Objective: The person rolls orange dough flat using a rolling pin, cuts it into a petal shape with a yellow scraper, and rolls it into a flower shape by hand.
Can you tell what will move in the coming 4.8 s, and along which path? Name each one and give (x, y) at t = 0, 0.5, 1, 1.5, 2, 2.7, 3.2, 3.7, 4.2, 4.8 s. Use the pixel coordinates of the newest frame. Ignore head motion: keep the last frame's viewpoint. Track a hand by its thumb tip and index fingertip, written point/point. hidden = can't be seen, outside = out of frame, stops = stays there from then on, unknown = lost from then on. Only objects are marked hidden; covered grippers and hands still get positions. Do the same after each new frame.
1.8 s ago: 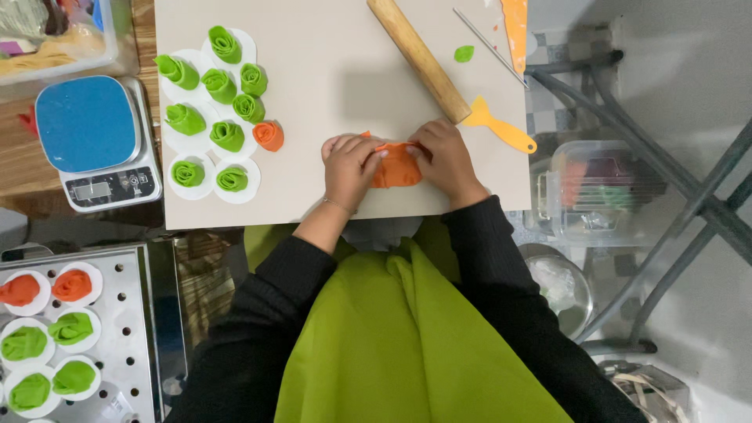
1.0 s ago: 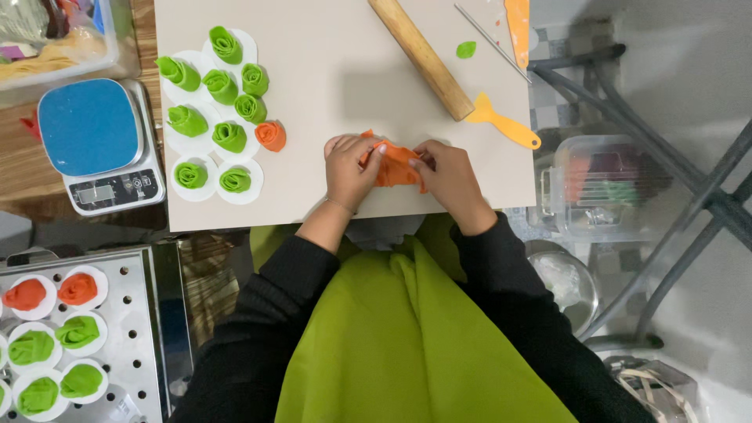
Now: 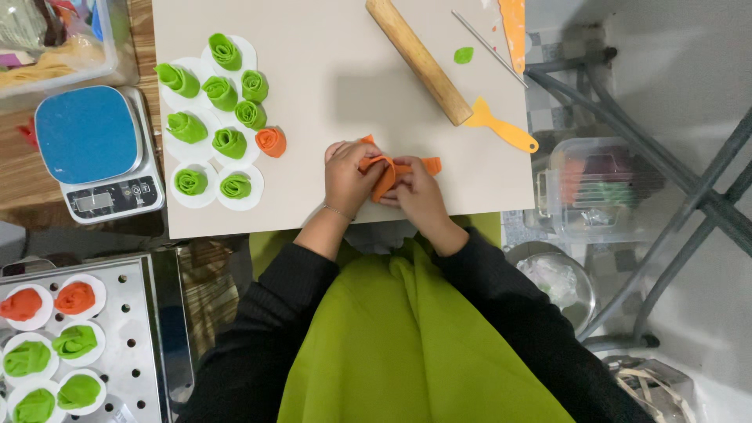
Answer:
left hand: (385, 161)/(379, 155) (379, 164)/(381, 156) (379, 160)/(381, 154) (386, 157)/(385, 150) (377, 174)/(382, 156) (376, 180)/(384, 154) (375, 171)/(385, 155) (368, 171)/(379, 152) (362, 161)/(370, 152) (370, 150)/(381, 129)
right hand: (400, 190)/(392, 162) (381, 180)/(388, 158) (391, 184)/(392, 155) (382, 180)/(389, 152) (380, 176)/(382, 156) (381, 182)/(376, 154) (400, 160)/(396, 143) (394, 158)/(385, 151) stops

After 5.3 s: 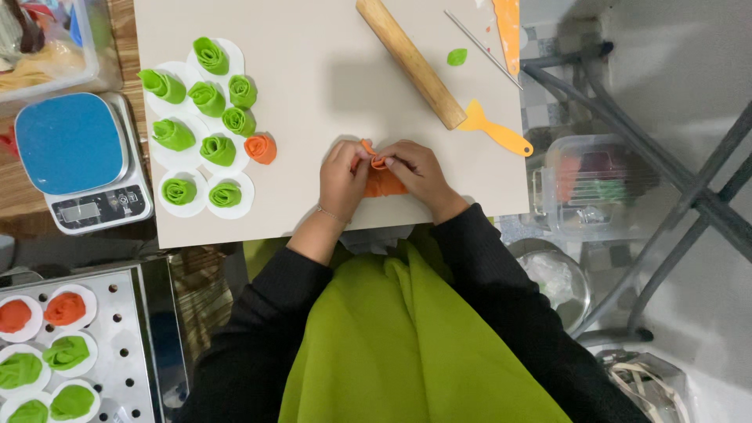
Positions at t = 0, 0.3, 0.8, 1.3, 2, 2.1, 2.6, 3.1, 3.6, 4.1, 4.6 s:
left hand: (371, 154)/(366, 159) (371, 155)/(376, 151) (374, 174)/(372, 134) (381, 170)/(377, 136) (379, 168)/(379, 138) (380, 167)/(378, 138) (380, 169)/(379, 139) (378, 168)/(376, 142) (380, 169)/(374, 140) (371, 166)/(374, 147) (371, 166)/(373, 150)
right hand: (386, 158)/(375, 160) (384, 157)/(374, 158) (402, 151)/(385, 151) (403, 155)/(382, 140) (391, 163)/(387, 152) (392, 167)/(389, 155) (388, 167)/(391, 166) (394, 170)/(391, 169) (385, 169)/(388, 169) stops

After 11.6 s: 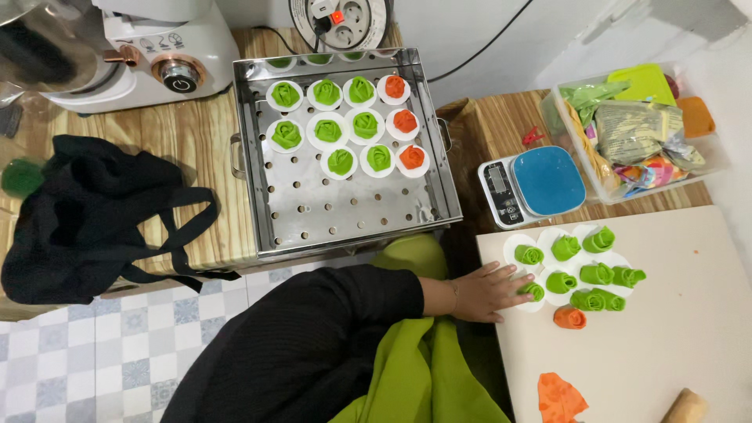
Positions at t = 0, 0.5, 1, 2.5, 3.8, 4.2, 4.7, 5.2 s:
left hand: (506, 325)/(533, 296) (495, 308)/(514, 273) (425, 250)/(423, 216) (363, 236)/(351, 235) (345, 199)/(339, 200) (347, 199)/(338, 190) stops

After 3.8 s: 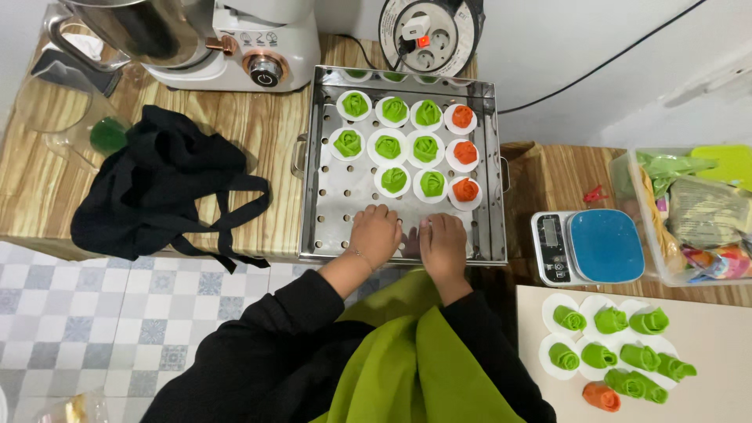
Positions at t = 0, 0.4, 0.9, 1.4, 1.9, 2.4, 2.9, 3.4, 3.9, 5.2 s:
left hand: (399, 223)/(391, 222) (401, 223)/(393, 212) (403, 223)/(393, 205) (404, 223)/(390, 208) (403, 221)/(388, 207) (403, 217)/(387, 205) (403, 217)/(386, 206) (404, 218)/(388, 205) (404, 218)/(388, 206) (485, 273)/(486, 245)
right hand: (424, 222)/(429, 222) (424, 221)/(430, 219) (421, 220)/(431, 213) (420, 220)/(430, 211) (419, 220)/(429, 210) (420, 218)/(429, 208) (419, 219)/(428, 208) (418, 219)/(429, 206) (418, 220)/(428, 211) (554, 324)/(577, 313)

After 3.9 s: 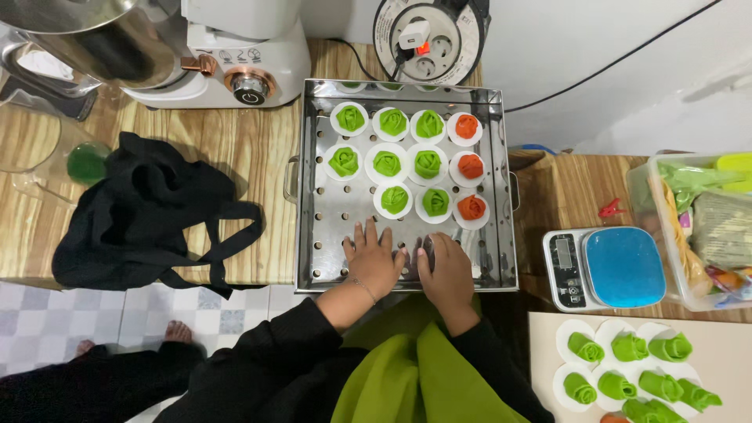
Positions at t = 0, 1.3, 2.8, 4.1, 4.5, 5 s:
left hand: (404, 248)/(386, 231) (493, 314)/(494, 282) outside outside stops
right hand: (419, 249)/(430, 237) (569, 373)/(595, 362) outside outside outside outside

